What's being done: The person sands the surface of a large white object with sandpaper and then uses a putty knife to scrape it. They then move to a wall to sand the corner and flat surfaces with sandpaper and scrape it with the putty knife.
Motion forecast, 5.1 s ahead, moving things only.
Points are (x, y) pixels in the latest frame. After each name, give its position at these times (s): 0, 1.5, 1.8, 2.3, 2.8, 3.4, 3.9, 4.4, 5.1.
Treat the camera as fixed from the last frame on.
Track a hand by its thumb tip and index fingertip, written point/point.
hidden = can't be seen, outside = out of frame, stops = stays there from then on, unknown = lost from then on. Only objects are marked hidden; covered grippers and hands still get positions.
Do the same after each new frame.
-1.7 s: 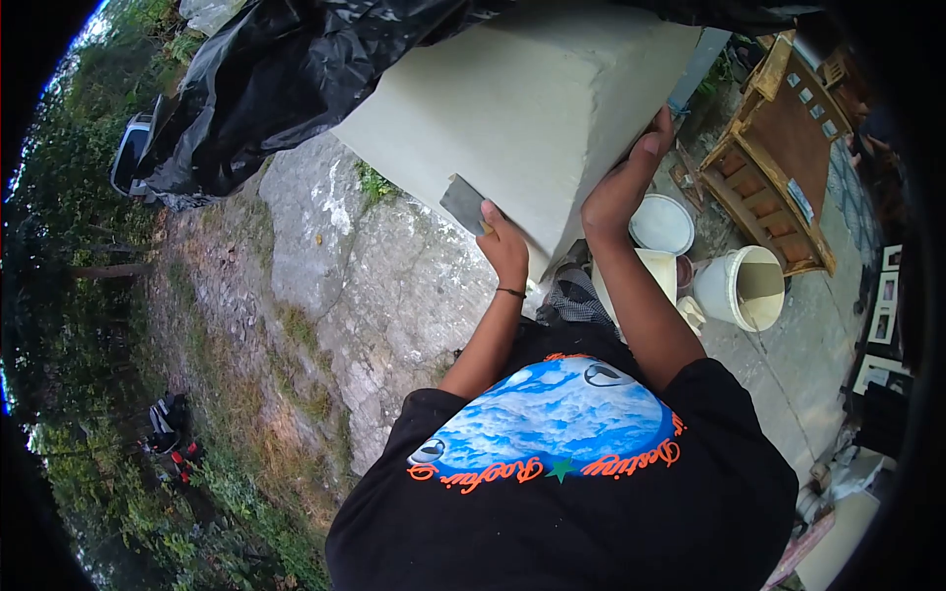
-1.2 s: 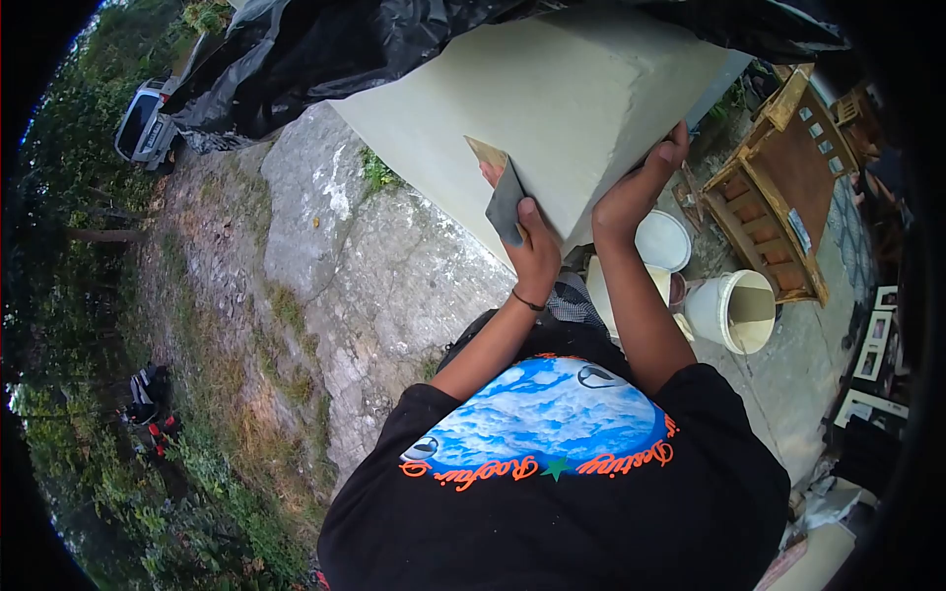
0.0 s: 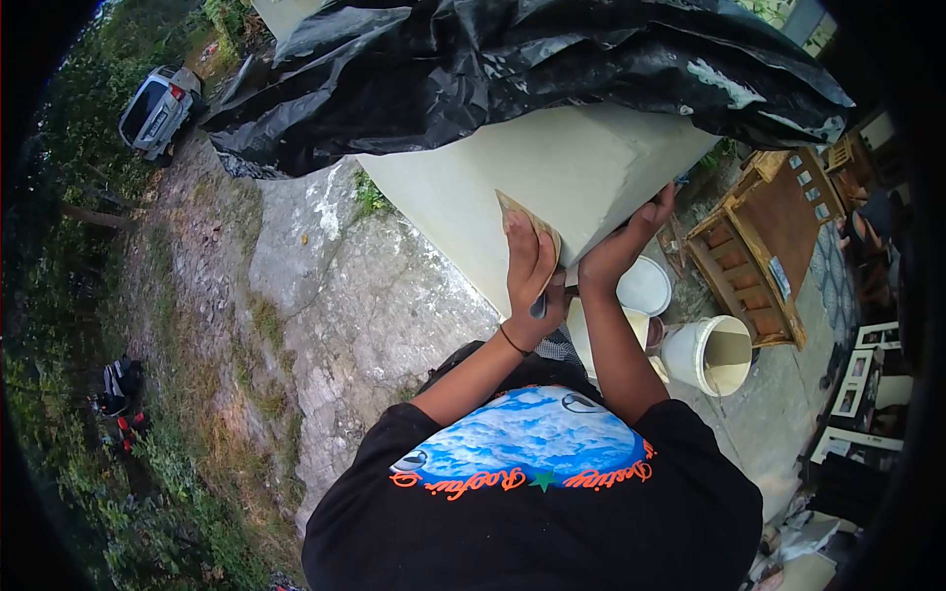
gray sandpaper sheet with tan backing: (541, 244) (523, 256) (522, 266) (425, 196) (449, 207) (433, 196) (424, 194) (467, 225) (423, 188)
left hand: (566, 262)/(551, 215) (542, 273)/(514, 233) (545, 284)/(522, 244) (444, 193)/(478, 208) (469, 207)/(494, 227) (450, 194)/(478, 211) (442, 192)/(473, 209) (492, 228)/(513, 239) (450, 194)/(479, 203)
right hand: (659, 206)/(667, 170) (627, 200)/(656, 175) (626, 197)/(655, 177) (631, 201)/(660, 175) (625, 193)/(652, 179) (613, 206)/(652, 194) (638, 202)/(659, 179) (644, 202)/(664, 174) (652, 213)/(662, 178)

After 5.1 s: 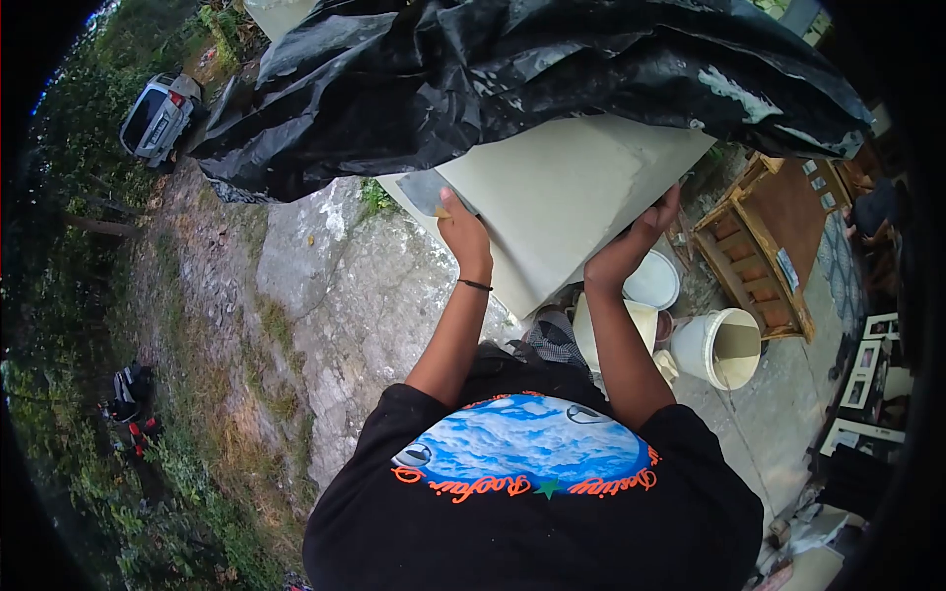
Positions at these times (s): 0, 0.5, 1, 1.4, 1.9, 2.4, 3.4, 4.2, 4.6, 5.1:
gray sandpaper sheet with tan backing: (426, 192) (467, 207) (446, 197) (481, 217) (496, 218) (432, 194) (420, 192) (514, 208) (534, 236) (531, 289)
left hand: (453, 198)/(483, 205) (492, 196)/(502, 189) (449, 155)/(468, 156) (494, 202)/(493, 193) (511, 224)/(494, 190) (454, 188)/(466, 193) (436, 185)/(460, 203) (527, 232)/(505, 192) (556, 261)/(538, 223) (535, 311)/(527, 280)
right hand: (658, 214)/(668, 177) (659, 211)/(668, 176) (660, 209)/(667, 173) (653, 204)/(665, 168) (662, 210)/(665, 173) (644, 207)/(663, 178) (634, 201)/(668, 178) (630, 192)/(665, 181) (636, 194)/(664, 178) (648, 197)/(666, 177)

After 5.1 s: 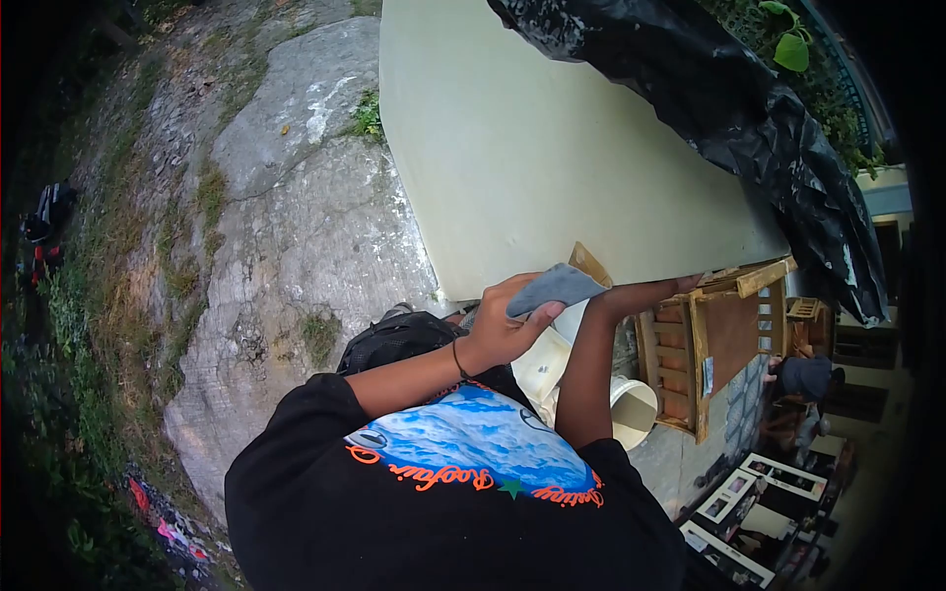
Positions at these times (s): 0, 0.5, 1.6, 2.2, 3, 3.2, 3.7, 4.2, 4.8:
gray sandpaper sheet with tan backing: (565, 282) (530, 289) (624, 287) (538, 309) (472, 245) (490, 233) (495, 207) (484, 171) (481, 130)
left hand: (560, 303)/(563, 272) (521, 297)/(506, 293) (590, 242)/(580, 180) (513, 329)/(530, 303) (482, 252)/(492, 266) (510, 248)/(519, 278) (515, 226)/(520, 259) (503, 186)/(514, 209) (501, 147)/(507, 170)
right hand: (691, 263)/(699, 254) (573, 353)/(587, 294) (667, 280)/(659, 273) (595, 293)/(581, 298) (655, 290)/(720, 269) (652, 285)/(720, 273) (640, 265)/(710, 267) (645, 267)/(711, 274) (650, 274)/(710, 271)

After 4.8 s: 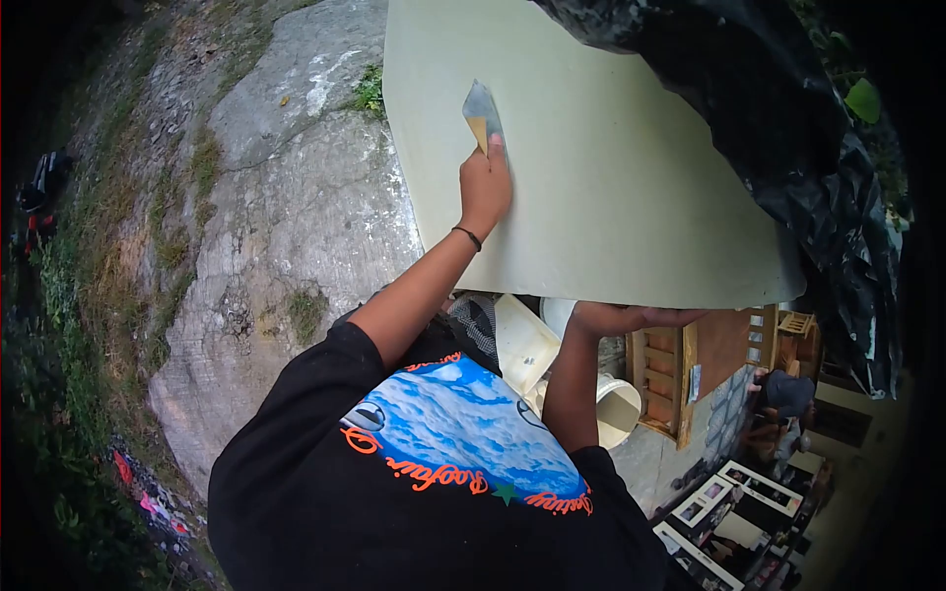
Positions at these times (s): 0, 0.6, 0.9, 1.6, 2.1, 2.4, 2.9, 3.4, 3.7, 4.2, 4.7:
gray sandpaper sheet with tan backing: (482, 118) (495, 129) (469, 146) (471, 115) (489, 108) (502, 101) (465, 102) (489, 134) (499, 98) (500, 75) (522, 122)
left hand: (502, 138)/(506, 163) (507, 153)/(505, 160) (482, 162)/(485, 190) (489, 135)/(487, 145) (500, 128)/(488, 115) (516, 124)/(497, 103) (493, 127)/(480, 122) (497, 145)/(497, 152) (508, 118)/(498, 106) (528, 105)/(507, 82) (525, 139)/(506, 115)
right hand: (653, 303)/(716, 303) (644, 298)/(711, 307) (636, 286)/(708, 304) (626, 280)/(694, 306) (631, 281)/(684, 293) (631, 279)/(678, 286) (628, 284)/(681, 298) (650, 316)/(704, 311) (662, 322)/(704, 303) (620, 263)/(677, 307) (627, 279)/(689, 293)

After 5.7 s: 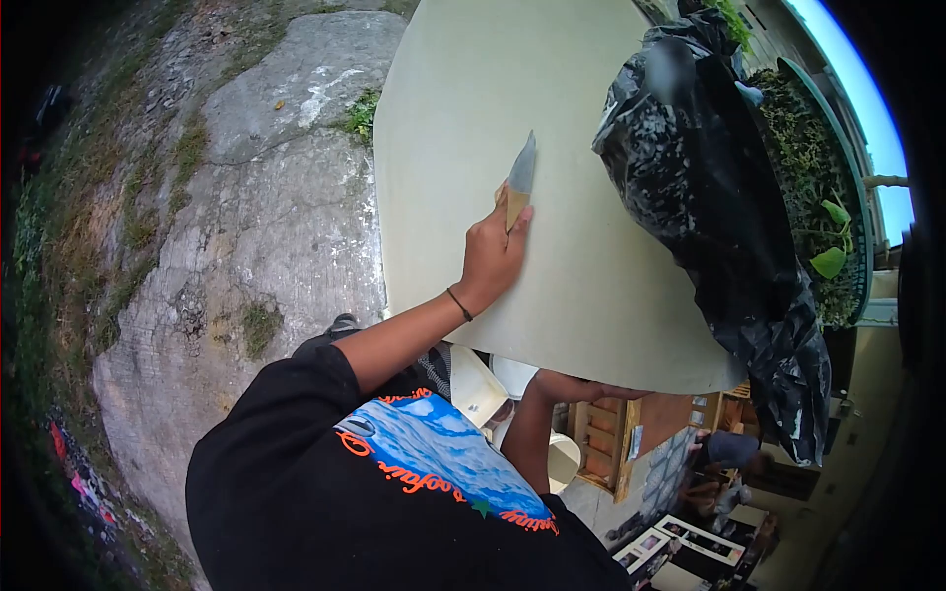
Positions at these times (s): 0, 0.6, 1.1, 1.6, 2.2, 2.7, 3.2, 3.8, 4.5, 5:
gray sandpaper sheet with tan backing: (520, 179) (490, 119) (501, 129) (498, 143) (495, 161) (495, 121) (541, 194) (557, 157) (581, 229) (569, 250)
left hand: (523, 196)/(512, 177) (504, 137)/(500, 158) (512, 155)/(504, 151) (504, 168)/(495, 163) (501, 181)/(495, 183) (510, 165)/(495, 147) (546, 232)/(537, 197) (576, 178)/(568, 174) (591, 258)/(574, 265) (576, 288)/(568, 284)
right hand: (590, 354)/(654, 383) (599, 356)/(655, 380) (608, 360)/(663, 384) (590, 345)/(653, 380) (587, 340)/(630, 370) (583, 366)/(636, 388) (582, 360)/(648, 382) (621, 378)/(676, 370) (593, 359)/(663, 375) (585, 354)/(660, 373)

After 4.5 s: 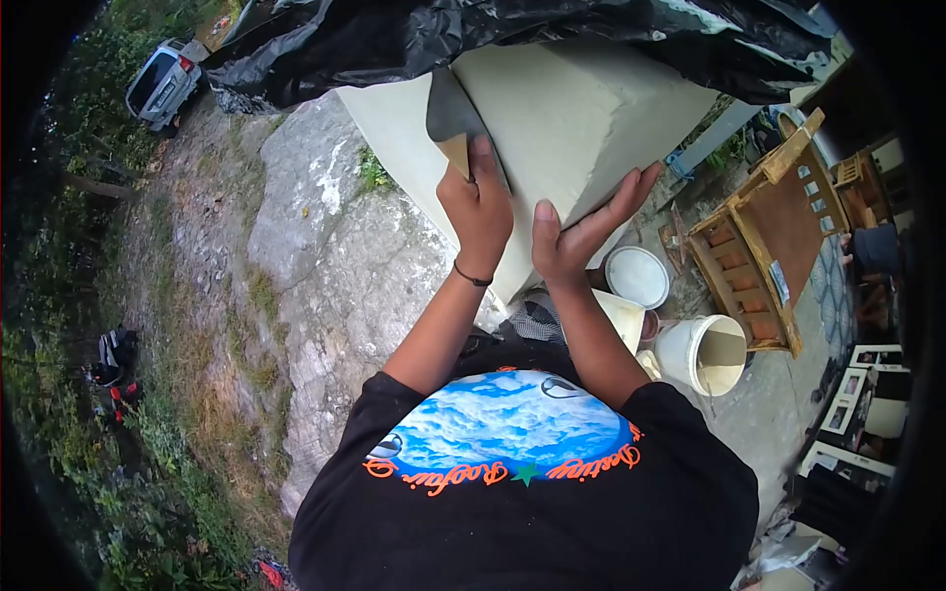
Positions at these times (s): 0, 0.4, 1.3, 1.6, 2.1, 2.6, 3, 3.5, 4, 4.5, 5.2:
gray sandpaper sheet with tan backing: (455, 121) (464, 143) (479, 216) (475, 219) (494, 229) (458, 207) (452, 200) (447, 180) (444, 176) (416, 160) (465, 169)
left hand: (479, 133)/(489, 149) (490, 164)/(502, 167) (490, 239)/(489, 242) (494, 233)/(508, 258) (507, 245)/(524, 272) (477, 217)/(505, 241) (474, 205)/(500, 230) (463, 189)/(480, 202) (462, 187)/(477, 197) (437, 163)/(459, 183) (476, 187)/(489, 189)
right hand: (547, 208)/(645, 171) (545, 210)/(645, 172) (543, 217)/(644, 173) (541, 224)/(641, 179) (547, 229)/(643, 184) (551, 230)/(640, 182) (549, 227)/(637, 183) (546, 228)/(630, 186) (570, 240)/(601, 190) (560, 235)/(616, 192) (554, 231)/(632, 183)

